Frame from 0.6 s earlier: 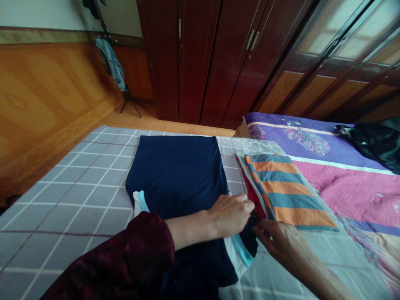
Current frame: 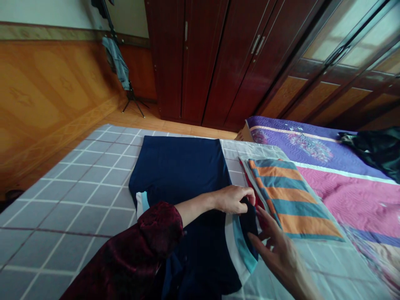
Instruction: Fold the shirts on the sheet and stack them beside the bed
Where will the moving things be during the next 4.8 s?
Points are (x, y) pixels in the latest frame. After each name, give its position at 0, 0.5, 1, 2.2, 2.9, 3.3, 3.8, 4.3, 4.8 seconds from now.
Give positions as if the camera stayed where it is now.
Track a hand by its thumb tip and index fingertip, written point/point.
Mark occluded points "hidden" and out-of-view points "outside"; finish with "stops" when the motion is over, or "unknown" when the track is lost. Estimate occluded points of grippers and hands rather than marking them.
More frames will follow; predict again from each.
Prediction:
navy polo shirt with light blue trim: (191, 196) (183, 197) (184, 211) (180, 210) (181, 200) (182, 205) stops
left hand: (244, 208)/(253, 207) (236, 209)/(246, 218) (223, 198)/(235, 204) (201, 199)/(206, 189) (212, 235)/(213, 203) (179, 241)/(186, 205) (126, 273)/(164, 249) (145, 264)/(162, 259) (143, 270)/(147, 279)
right hand: (254, 232)/(256, 211) (242, 225)/(242, 208) (236, 233)/(238, 239) (227, 270)/(213, 256) (215, 219)/(212, 200) (218, 227)/(216, 204) (231, 262)/(212, 252) (220, 255)/(204, 250) unknown

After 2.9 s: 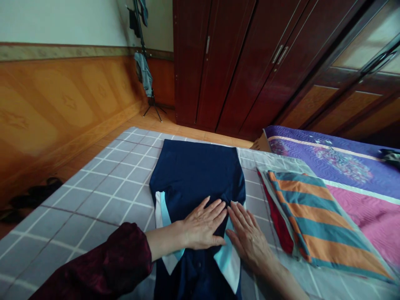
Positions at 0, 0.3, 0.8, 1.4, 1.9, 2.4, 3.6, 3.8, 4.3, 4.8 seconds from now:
navy polo shirt with light blue trim: (199, 204) (200, 210) (200, 210) (200, 210) (200, 211) (200, 177) (205, 184) (205, 184) (201, 186) (201, 186)
left hand: (228, 246)/(229, 212) (194, 246)/(202, 210) (145, 267)/(181, 251) (163, 262)/(178, 261) (163, 267)/(165, 277) (176, 170)/(176, 175) (202, 198)/(204, 180) (201, 204)/(204, 180) (201, 207)/(202, 178) (201, 177)/(199, 161)
right hand: (231, 229)/(229, 209) (234, 239)/(233, 213) (248, 280)/(228, 264) (236, 269)/(219, 260) unknown

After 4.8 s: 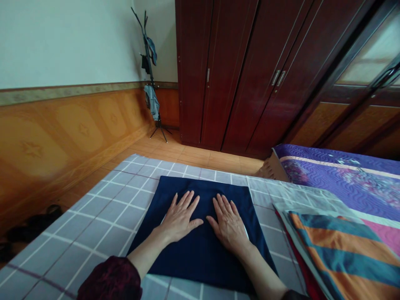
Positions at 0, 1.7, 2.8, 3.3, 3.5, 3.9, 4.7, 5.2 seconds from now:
navy polo shirt with light blue trim: (204, 233) (200, 229) (170, 223) (172, 220) (180, 242) (182, 260) (185, 244) (184, 254)
left hand: (202, 221)/(199, 197) (128, 225)/(134, 214) (130, 241)/(138, 230) (134, 250)/(142, 232) (138, 291)/(155, 264) (158, 210)/(157, 209) (157, 204)/(159, 198) (218, 250)/(221, 224)
right hand: (208, 217)/(213, 199) (254, 256)/(255, 252) (190, 274)/(179, 254) (196, 272)/(185, 259) (218, 295)/(204, 281) outside outside outside

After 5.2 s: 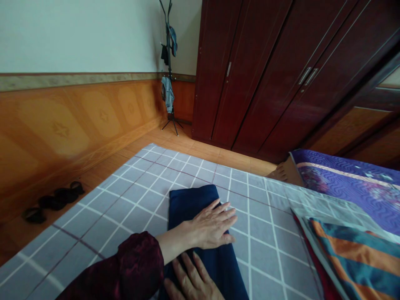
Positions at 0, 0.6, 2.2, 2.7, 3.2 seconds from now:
navy polo shirt with light blue trim: (203, 246) (203, 246) (221, 285) outside outside
left hand: (238, 243)/(241, 220) (226, 202)/(225, 188) (206, 208)/(204, 206) (386, 220)/(374, 211) (365, 257)/(332, 225)
right hand: (168, 294)/(164, 280) (167, 297)/(165, 278) outside unknown

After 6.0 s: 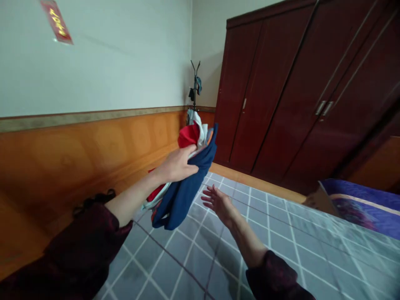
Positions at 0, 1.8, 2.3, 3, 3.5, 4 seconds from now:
orange and teal striped shirt: hidden (168, 240) (173, 238) (178, 234) (182, 231) (183, 229)
red shirt: hidden (175, 199) (166, 210) (152, 228) (154, 223) (159, 220)
red shirt: hidden (209, 194) (182, 204) (210, 193) (207, 194) (207, 195)
right hand: (214, 185)/(207, 189) (203, 214)/(201, 206) stops

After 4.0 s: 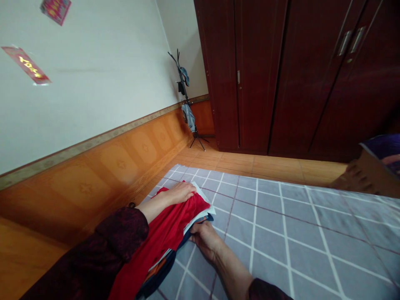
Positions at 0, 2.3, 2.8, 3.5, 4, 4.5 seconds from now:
navy polo shirt with light blue trim: (162, 272) (159, 276) (169, 269) (171, 265) (170, 264) (169, 268)
orange and teal striped shirt: (157, 266) (148, 277) hidden hidden hidden hidden
pale grey shirt: (204, 210) (166, 228) (203, 210) (203, 206) (194, 202) (188, 204)
red shirt: (150, 243) (25, 273) (162, 246) (157, 244) (149, 247) (139, 260)
red shirt: (198, 205) (92, 228) hidden hidden hidden hidden
left hand: (192, 193)/(192, 197) (126, 138)/(133, 139) (202, 194)/(206, 196) (192, 192)/(193, 195) (176, 191)/(173, 191) (169, 196)/(167, 203)

